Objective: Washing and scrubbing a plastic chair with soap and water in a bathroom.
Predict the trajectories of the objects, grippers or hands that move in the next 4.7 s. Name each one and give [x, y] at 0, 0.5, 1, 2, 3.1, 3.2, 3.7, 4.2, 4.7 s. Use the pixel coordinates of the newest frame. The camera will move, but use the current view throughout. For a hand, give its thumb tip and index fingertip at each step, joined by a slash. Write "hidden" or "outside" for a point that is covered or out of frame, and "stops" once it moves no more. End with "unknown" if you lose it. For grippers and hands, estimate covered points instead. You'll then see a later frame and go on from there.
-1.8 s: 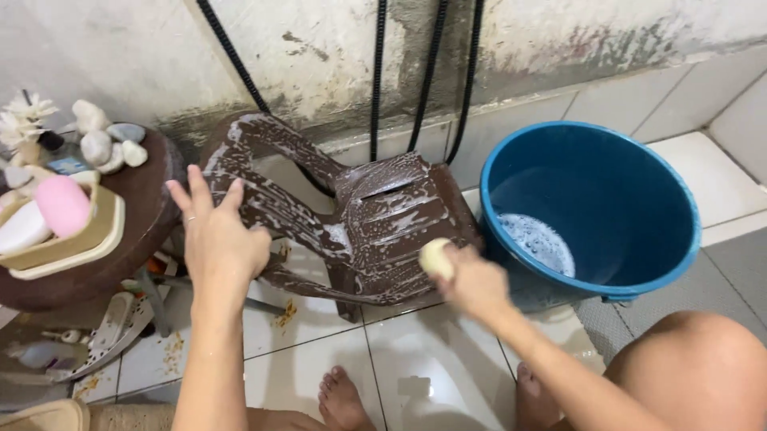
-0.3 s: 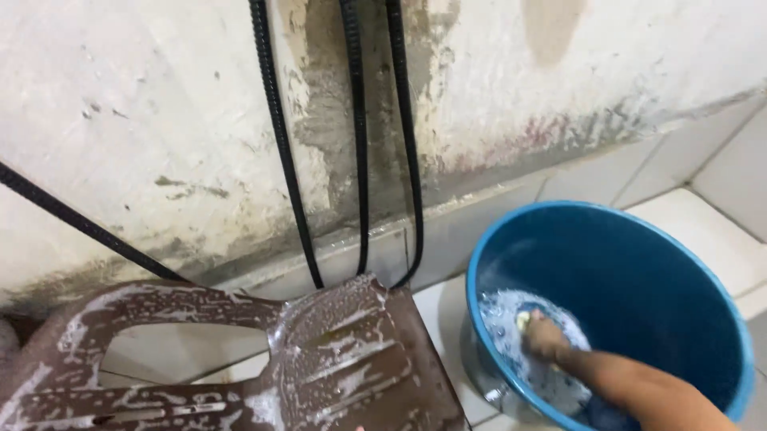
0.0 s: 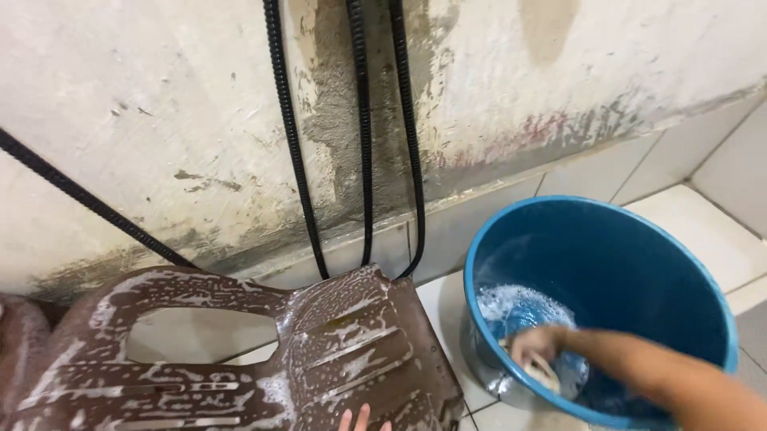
brown plastic chair: [276, 377] [279, 375] [265, 383] [262, 404] [258, 398] [257, 397] [256, 391] [256, 402] [250, 383]
cream scrub brush with red bristles: [538, 372] [408, 371] [401, 291] [432, 430] outside outside outside outside outside
left hand: outside/[381, 406] outside/[372, 403] [379, 412]/[366, 370] outside/[381, 396] outside/[386, 384] outside/[385, 380] [395, 428]/[386, 381] [385, 419]/[384, 377] [358, 375]/[373, 355]
right hand: [511, 355]/[501, 348] [420, 416]/[416, 358] [402, 317]/[411, 280] outside/[449, 404] outside/[436, 418] outside/[436, 419] outside/[447, 419] [430, 430]/[449, 400] outside

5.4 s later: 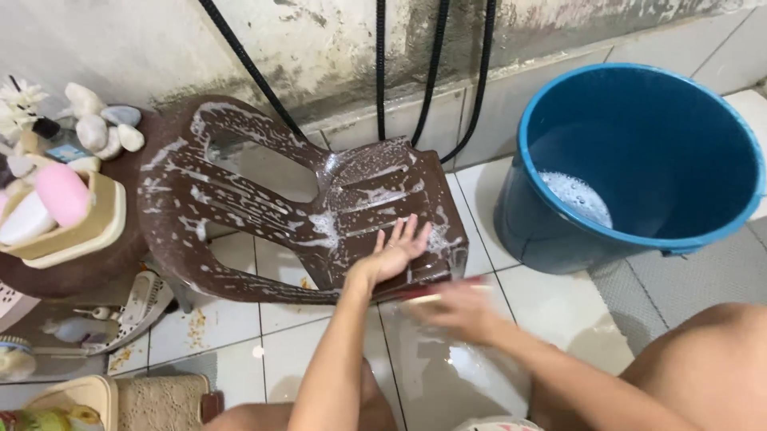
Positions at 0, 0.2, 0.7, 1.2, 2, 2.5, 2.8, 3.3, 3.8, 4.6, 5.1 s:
brown plastic chair: [321, 224] [331, 226] [333, 227] [331, 224] [329, 222] [327, 229] [310, 233] [302, 249] stops
cream scrub brush with red bristles: [441, 292] [415, 304] [412, 305] [407, 302] [456, 293] [483, 238] [472, 251] [447, 265] [446, 294] [445, 254] [441, 203]
left hand: [423, 243]/[430, 227] [431, 243]/[439, 226] [431, 238]/[441, 225] [431, 241]/[441, 228] [432, 240]/[440, 226] [456, 276]/[435, 221] [448, 280]/[417, 226] [420, 262]/[405, 231] [422, 259]/[407, 229] [424, 256]/[406, 225] [438, 272]/[410, 228]
right hand: [431, 332]/[414, 317] [417, 326]/[412, 320] [410, 334]/[396, 334] [397, 336]/[386, 338] [462, 312]/[453, 297] [484, 212]/[478, 207] [472, 224]/[456, 218] [445, 256]/[449, 246] [448, 286]/[446, 278] [443, 243]/[445, 235] [430, 185]/[432, 183]

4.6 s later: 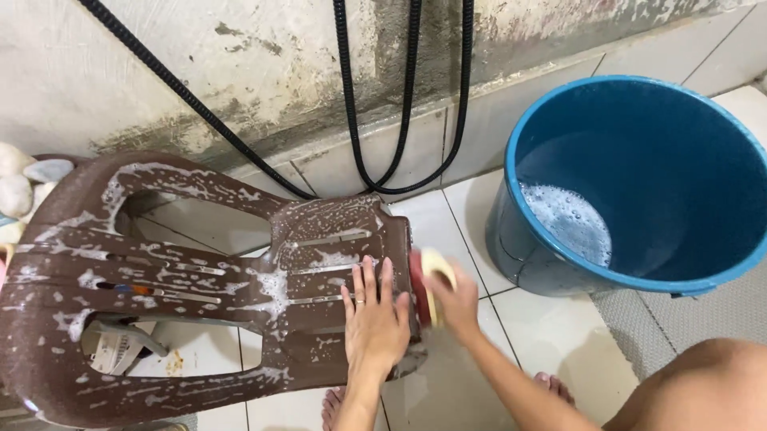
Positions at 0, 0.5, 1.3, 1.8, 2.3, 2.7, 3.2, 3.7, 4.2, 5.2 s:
brown plastic chair: [266, 289] [268, 289] [304, 307] [309, 295] [320, 252] [318, 266] [302, 265] [296, 257] stops
cream scrub brush with red bristles: [429, 285] [421, 228] [500, 308] [501, 318] [510, 308] [470, 289] [453, 313] [459, 313] stops
left hand: [403, 293]/[382, 258] [420, 310]/[387, 260] [468, 380]/[452, 304] [454, 323]/[401, 266] [420, 292]/[412, 248] [467, 344]/[422, 274] [440, 328]/[410, 272] [435, 335]/[408, 268] [437, 327]/[409, 265] [433, 319]/[407, 266]
right hand: [426, 273]/[428, 263] [409, 209]/[411, 205] [484, 290]/[481, 291] [491, 301]/[485, 300] [490, 307]/[486, 300] [461, 302]/[468, 275] [446, 307]/[446, 290] [445, 302]/[452, 294] [446, 296]/[455, 289] [447, 302]/[448, 300]

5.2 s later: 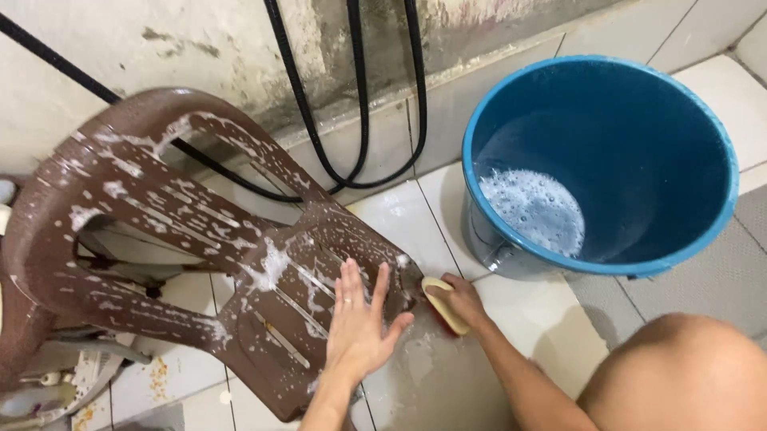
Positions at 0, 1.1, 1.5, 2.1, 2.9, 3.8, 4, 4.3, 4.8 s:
brown plastic chair: [266, 261] [263, 269] [259, 264] [257, 265] [328, 243] [316, 243] [313, 242] [311, 241] [317, 240]
cream scrub brush with red bristles: [443, 304] [427, 285] [425, 283] [431, 282] [434, 355] [419, 282] [420, 310] [416, 255] [414, 225]
left hand: [409, 310]/[380, 259] [409, 319]/[375, 261] [408, 318]/[375, 259] [323, 184]/[287, 185] [381, 286]/[363, 254] [376, 279]/[357, 248] stops
right hand: [427, 290]/[429, 288] [421, 275]/[423, 264] [420, 268]/[424, 263] [426, 261]/[419, 260] [432, 341]/[427, 321] [419, 281]/[426, 258] [420, 311]/[426, 280] [418, 256]/[424, 241] [404, 207]/[399, 217]

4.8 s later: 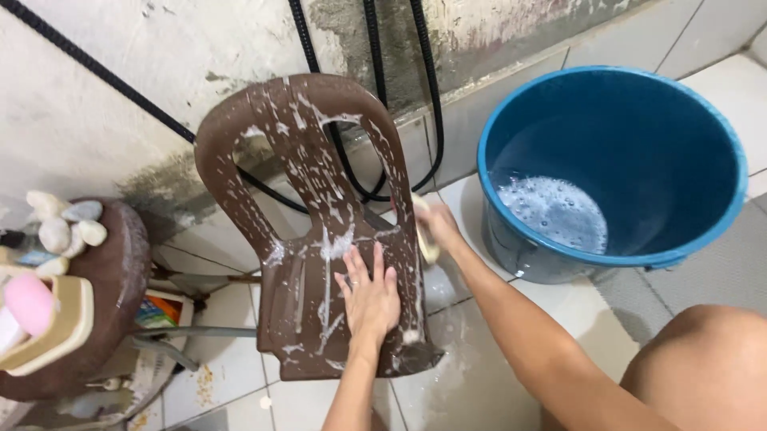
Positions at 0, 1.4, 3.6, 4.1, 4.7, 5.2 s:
brown plastic chair: [336, 239] [358, 266] hidden [285, 264] [266, 289] [263, 293]
cream scrub brush with red bristles: [423, 227] [455, 214] [549, 242] [330, 257] [398, 235] [383, 252]
left hand: [389, 273]/[373, 245] [450, 255]/[411, 227] unknown
right hand: [414, 211]/[410, 220] [466, 187]/[427, 181] [520, 230]/[514, 240] [349, 273]/[343, 230] [395, 259]/[383, 219] [389, 272]/[374, 240]

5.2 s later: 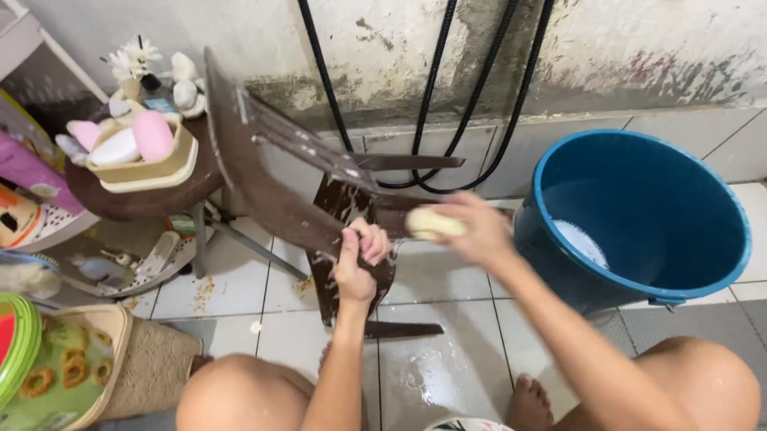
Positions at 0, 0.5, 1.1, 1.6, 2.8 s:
cream scrub brush with red bristles: [434, 223] [387, 226] [443, 229] [476, 227] [481, 263]
left hand: [343, 231]/[362, 252] [355, 234]/[372, 257] [343, 238]/[360, 261] [345, 236]/[363, 259] [369, 241]/[374, 263]
right hand: [433, 242]/[430, 209] [409, 236]/[405, 215] [443, 236]/[435, 212] [464, 238]/[470, 218] [465, 265]/[482, 247]

